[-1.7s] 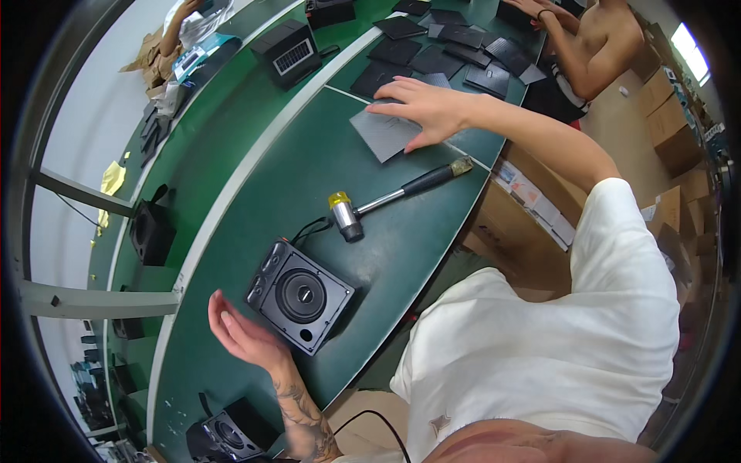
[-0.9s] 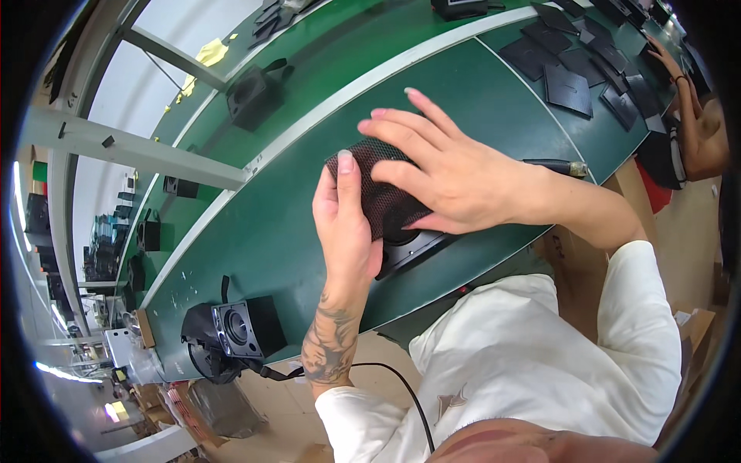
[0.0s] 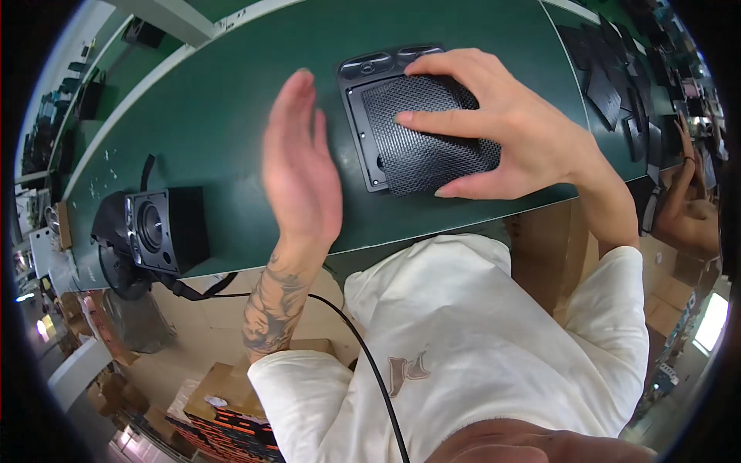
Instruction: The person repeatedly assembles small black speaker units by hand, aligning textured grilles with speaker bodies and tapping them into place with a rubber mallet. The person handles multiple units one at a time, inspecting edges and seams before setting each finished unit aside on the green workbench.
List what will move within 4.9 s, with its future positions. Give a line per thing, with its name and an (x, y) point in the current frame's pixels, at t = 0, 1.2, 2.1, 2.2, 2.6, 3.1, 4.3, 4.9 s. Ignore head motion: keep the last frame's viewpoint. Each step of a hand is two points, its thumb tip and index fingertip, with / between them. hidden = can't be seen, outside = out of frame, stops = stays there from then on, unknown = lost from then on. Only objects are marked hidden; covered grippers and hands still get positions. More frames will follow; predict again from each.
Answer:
black speaker body with orange trim: (399, 118) (411, 130) (413, 125) (403, 110) (391, 110) (375, 115) (405, 78) (411, 87)
black mesh speaker grille: (428, 134) (419, 128) (416, 123) (408, 108) (398, 112) (382, 119) (419, 114) (424, 109)
left hand: (272, 111)/(299, 75) (361, 64)/(354, 48) (388, 119)/(340, 60) (381, 123)/(318, 64) (353, 106)/(320, 66) (347, 104)/(327, 70) (369, 97)/(302, 37) (377, 95)/(307, 22)
right hand: (458, 177)/(407, 121) (439, 174)/(395, 118) (450, 158)/(395, 99) (452, 133)/(408, 60) (431, 147)/(385, 81) (437, 150)/(383, 76) (449, 100)/(478, 46) (459, 118)/(458, 32)

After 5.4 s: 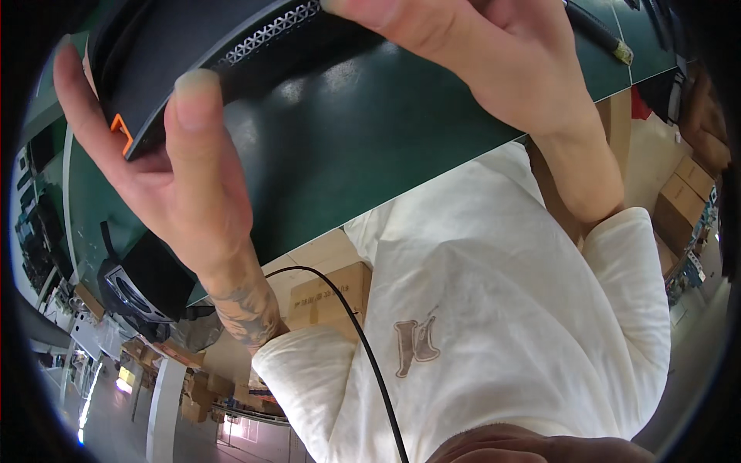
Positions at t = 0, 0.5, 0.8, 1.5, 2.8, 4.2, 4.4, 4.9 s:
black speaker body with orange trim: (214, 46) (219, 40) (221, 37) (219, 19) (239, 17) outside outside (186, 26)
black mesh speaker grille: (272, 41) (272, 53) (280, 61) (270, 50) (268, 50) (295, 16) (301, 13) outside
left hand: (196, 86)/(95, 67) (197, 92)/(76, 66) (222, 87)/(74, 71) (205, 77)/(73, 63) (184, 80)/(135, 16) (268, 67)/outside (273, 58)/(105, 8) unknown

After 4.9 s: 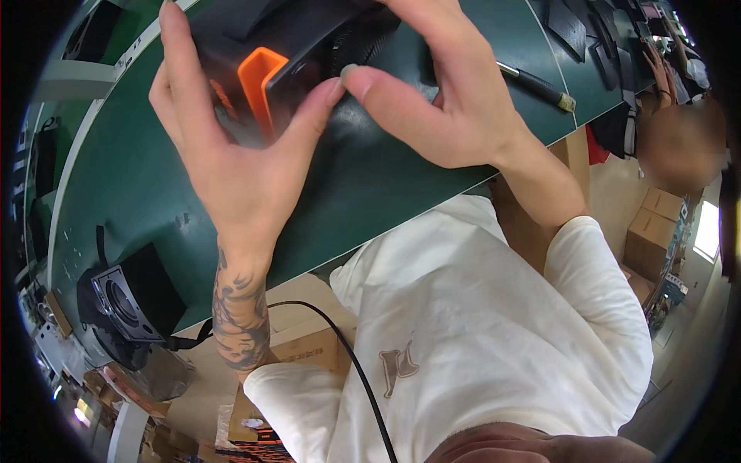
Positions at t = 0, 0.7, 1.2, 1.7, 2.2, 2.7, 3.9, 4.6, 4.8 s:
black speaker body with orange trim: (295, 58) (287, 58) (277, 62) (274, 56) (270, 63) (305, 74) (297, 81) (307, 85) (307, 101)
black mesh speaker grille: (353, 52) (353, 56) (347, 52) (340, 47) (308, 68) (334, 93) (312, 70) (319, 77) (323, 88)
rubber mallet with yellow and black head: (519, 76) (519, 76) (519, 76) (519, 76) hidden hidden outside (449, 34) (382, 92)
left hand: (334, 69)/outside (323, 74)/outside (320, 74)/outside (318, 68)/outside (292, 80)/(183, 21) (259, 93)/(204, 40) (281, 114)/(261, 43) (272, 107)/(259, 44) (242, 87)/(259, 44)
right hand: (362, 78)/outside (331, 81)/outside (335, 75)/outside (325, 70)/outside (326, 26)/outside (343, 37)/outside outside (481, 69)/(441, 26) (424, 102)/(375, 71)

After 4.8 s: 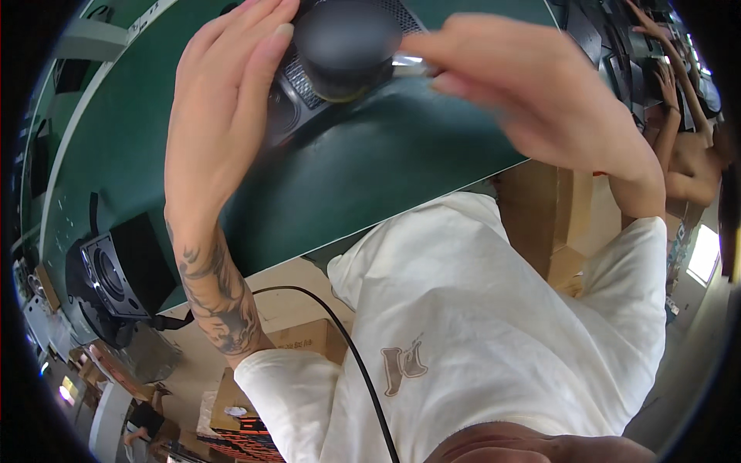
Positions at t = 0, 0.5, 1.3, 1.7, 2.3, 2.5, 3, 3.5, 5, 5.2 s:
black speaker body with orange trim: (330, 69) (315, 53) (318, 46) (324, 33) (382, 17) (185, 115) (230, 42) hidden hidden hidden
black mesh speaker grille: (347, 58) (338, 37) (339, 40) (342, 26) (302, 55) hidden hidden hidden hidden hidden
rubber mallet with yellow and black head: (411, 64) (378, 23) outside outside (525, 62) (532, 65) stops
black speaker body with orange trim: hidden hidden hidden hidden hidden hidden hidden hidden (377, 92) (357, 88)
black mesh speaker grille: hidden hidden hidden hidden hidden hidden (578, 38) (578, 38) (572, 30) (557, 27)
left hand: (265, 46)/(287, 9) (228, 33)/outside (322, 122)/(225, 3) (333, 125)/outside (323, 131)/outside (164, 218)/(102, 128) (177, 138)/(113, 41) unknown
right hand: (454, 77)/(408, 40) outside outside (525, 6)/outside (540, 99)/(535, 83) (535, 111)/(531, 91) (526, 120)/(524, 99) (529, 121)/(528, 102) (585, 49)/(594, 18) (563, 51)/(571, 11)

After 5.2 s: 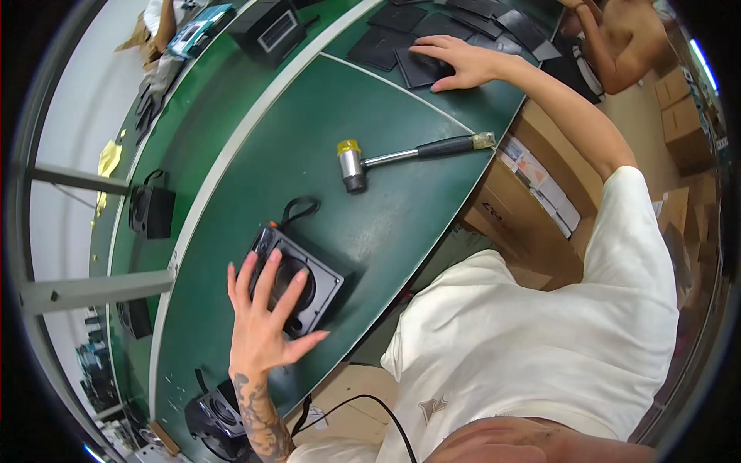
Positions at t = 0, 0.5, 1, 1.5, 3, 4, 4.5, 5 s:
black speaker body with orange trim: (295, 281) (291, 292) (291, 292) (291, 292) (283, 292) (302, 287) (274, 276) (269, 255)
black mesh speaker grille: (424, 66) (386, 82) (301, 278) (273, 297) (297, 283) (307, 280) (279, 272) (299, 260)
left hand: (323, 332)/(300, 276) (223, 317)/(211, 287) (227, 328)/(217, 294) (240, 325)/(215, 284) (256, 290)/(283, 316) (254, 290)/(280, 318) (205, 291)/(203, 274) (306, 283)/(203, 279)
right hand: (437, 88)/(411, 47) (395, 130)/(349, 69) (331, 298)/(249, 301) (285, 290)/(227, 308) (322, 316)/(272, 303) (342, 321)/(317, 329) (335, 261)/(301, 226) (308, 263)/(272, 209)

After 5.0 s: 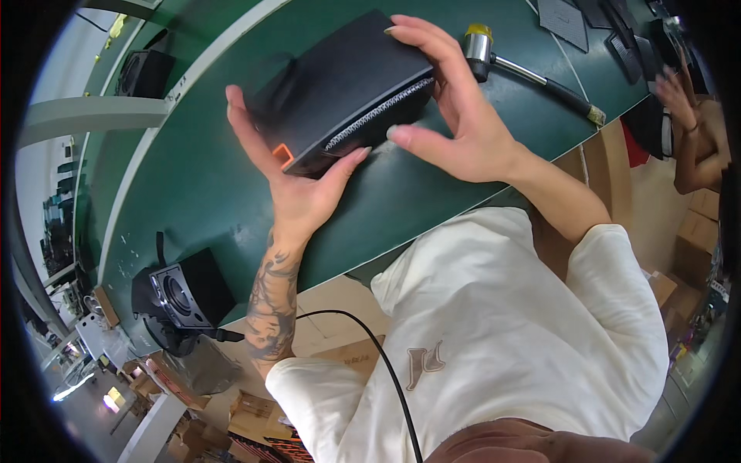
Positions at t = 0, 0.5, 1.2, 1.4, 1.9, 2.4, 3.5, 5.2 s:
rubber mallet with yellow and black head: (523, 72) (523, 72) (523, 72) (523, 72) (523, 72) (512, 69) (447, 56) (298, 40)
black speaker body with orange trim: (342, 95) (349, 107) (340, 113) (338, 108) (337, 127) (335, 107) (348, 102) (351, 98)
black mesh speaker grille: (380, 118) (380, 122) (370, 119) (366, 121) (357, 143) (344, 94) (355, 89) (361, 82)
left hand: (361, 153)/(225, 95) (357, 146)/(270, 83) (333, 125)/(248, 83) (336, 125)/(252, 85) (293, 128)/(251, 98) (242, 97)/(223, 78) (296, 124)/(311, 98) (297, 119)/(255, 67)
right hand: (396, 125)/(397, 33) (390, 102)/(385, 47) (384, 102)/(377, 53) (390, 110)/(377, 61) (378, 82)/(349, 51) (502, 73)/(478, 37) (457, 70)/(409, 34) (315, 5)/outside

